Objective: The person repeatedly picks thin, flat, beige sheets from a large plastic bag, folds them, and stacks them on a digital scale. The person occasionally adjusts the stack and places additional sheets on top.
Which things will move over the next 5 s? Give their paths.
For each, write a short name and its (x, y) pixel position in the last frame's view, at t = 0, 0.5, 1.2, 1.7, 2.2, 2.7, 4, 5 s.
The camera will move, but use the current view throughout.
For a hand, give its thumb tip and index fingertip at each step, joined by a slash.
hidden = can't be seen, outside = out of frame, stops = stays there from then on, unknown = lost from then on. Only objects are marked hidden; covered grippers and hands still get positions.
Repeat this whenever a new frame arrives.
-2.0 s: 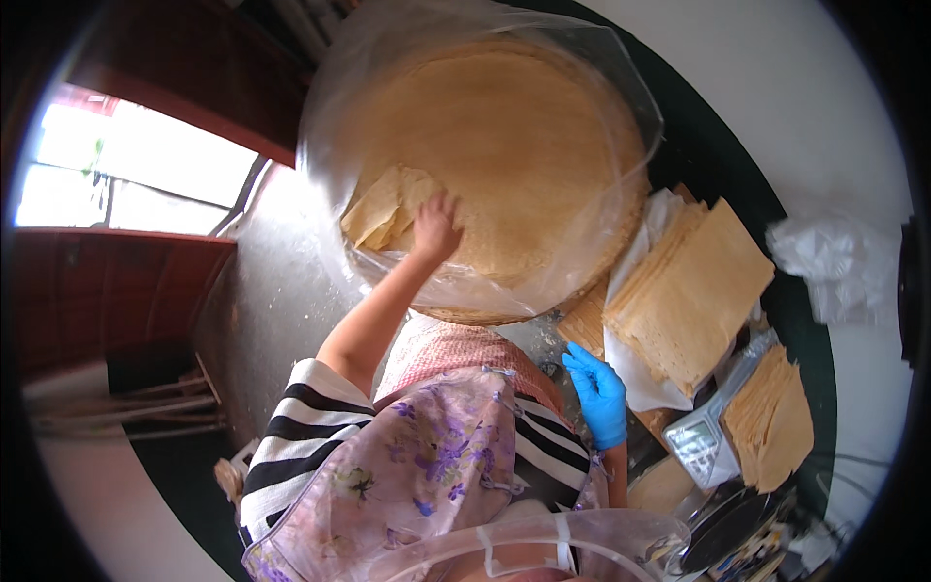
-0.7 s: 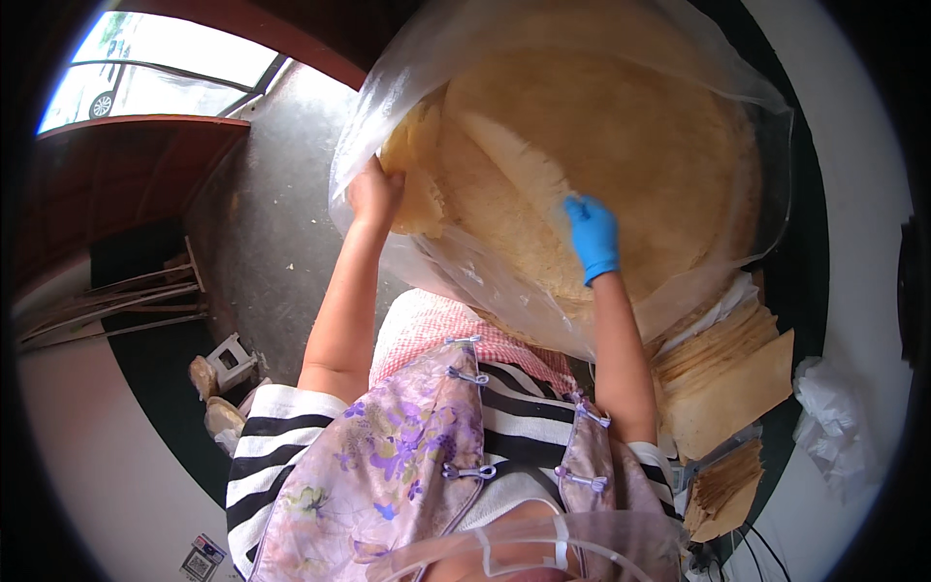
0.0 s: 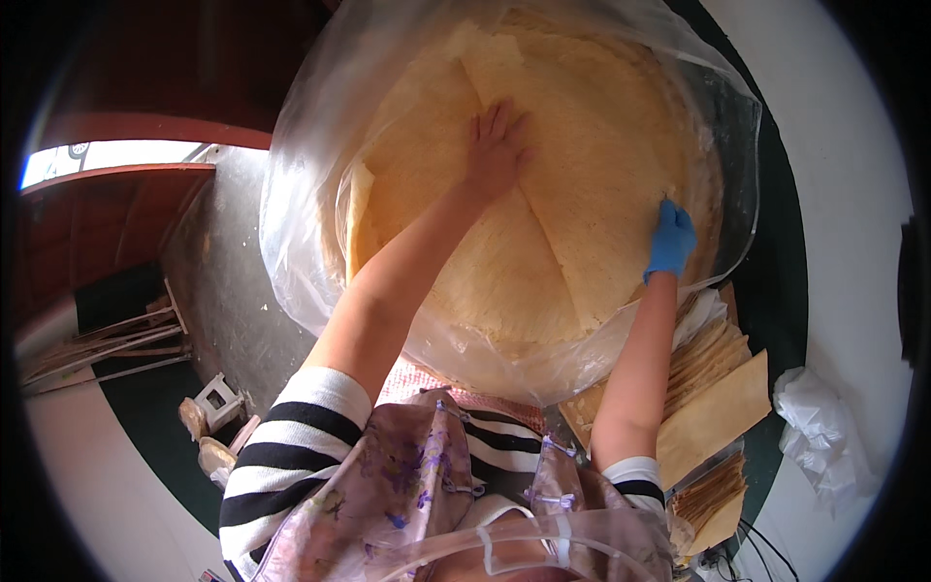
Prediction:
large thin beige pancake sheet: (582, 182) (597, 180) (628, 166) (750, 233) (542, 188) (585, 203) (582, 212) (600, 227)
bunch of torn beige pancake pieces: (359, 218) (359, 218) (359, 218) (359, 218) (359, 218) (359, 218) (359, 218) (402, 206)
left hand: (530, 151)/(524, 116) (538, 128)/(528, 101) (616, 155)/(613, 136) (536, 397)/(573, 358) (417, 224)/(416, 218) (493, 267)/(490, 245) (564, 266)/(553, 219) (436, 248)/(417, 208)
right hand: (668, 203)/(663, 204) (666, 221)/(692, 214) (562, 217)/(610, 197) (760, 337)/(765, 279) (594, 249)/(589, 241) (476, 246)/(495, 214) (537, 268)/(554, 248) (545, 312)/(535, 303)

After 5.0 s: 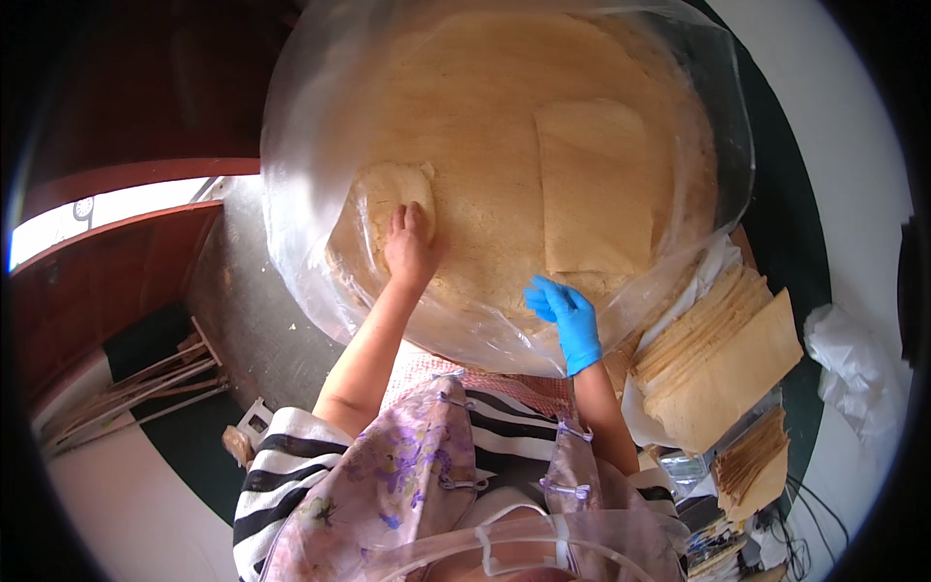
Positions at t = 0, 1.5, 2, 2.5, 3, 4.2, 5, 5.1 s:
large thin beige pancake sheet: (594, 189) (760, 365) (735, 518) (736, 494) stops
bunch of torn beige pancake pieces: (397, 204) (660, 404) (767, 513) (764, 462) stops
left hand: (436, 238)/(411, 203) (605, 379)/(647, 335) (778, 513)/(803, 486) (780, 458)/(799, 452) (777, 508)/(794, 512) (783, 495)/(795, 495) (779, 445)/(790, 434) (782, 453)/(790, 445)
right hand: (552, 283)/(542, 276) (664, 496)/(669, 406) (734, 540)/(744, 523) (683, 533)/(686, 512) (607, 494)/(607, 482) (619, 491)/(620, 479) stops

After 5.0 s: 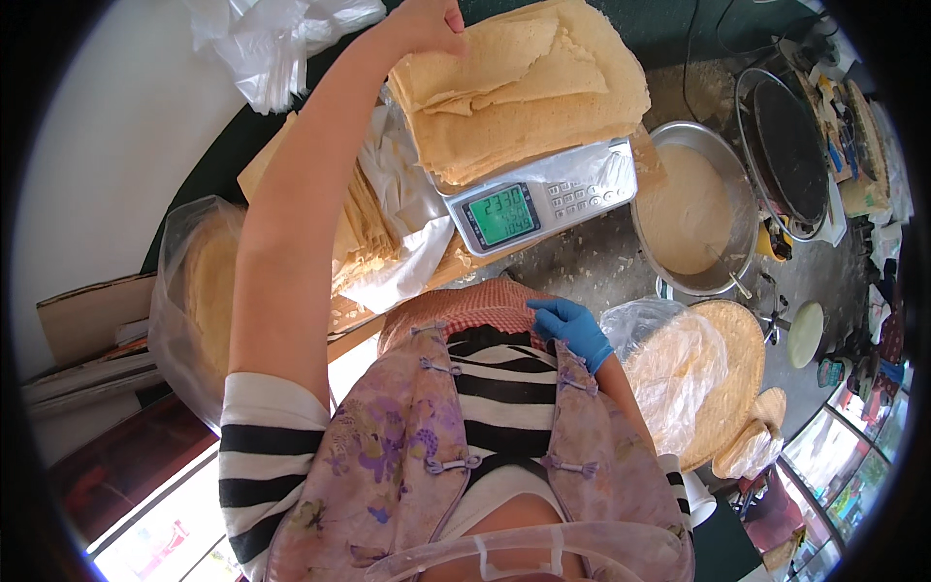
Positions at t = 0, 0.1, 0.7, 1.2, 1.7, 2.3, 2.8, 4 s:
large thin beige pancake sheet: (531, 124) (531, 124) (531, 124) (531, 124) (531, 124) (531, 124) (531, 124) (527, 71)
bunch of torn beige pancake pieces: (502, 65) (500, 66) (459, 68) (530, 100) (609, 253) (625, 274) (614, 264) (622, 274)
left hand: (454, 52)/(449, 33) (457, 44)/(450, 31) outside (421, 38)/outside (564, 261)/(572, 229) (502, 121)/(503, 89) (493, 132)/(507, 119) (480, 57)/(465, 15)
right hand: (538, 314)/(531, 308) (538, 314)/(531, 308) (558, 299)/(555, 278) (590, 312)/(585, 255) (592, 280)/(599, 247) (622, 304)/(629, 278) (617, 293)/(621, 265) (625, 300)/(629, 276)

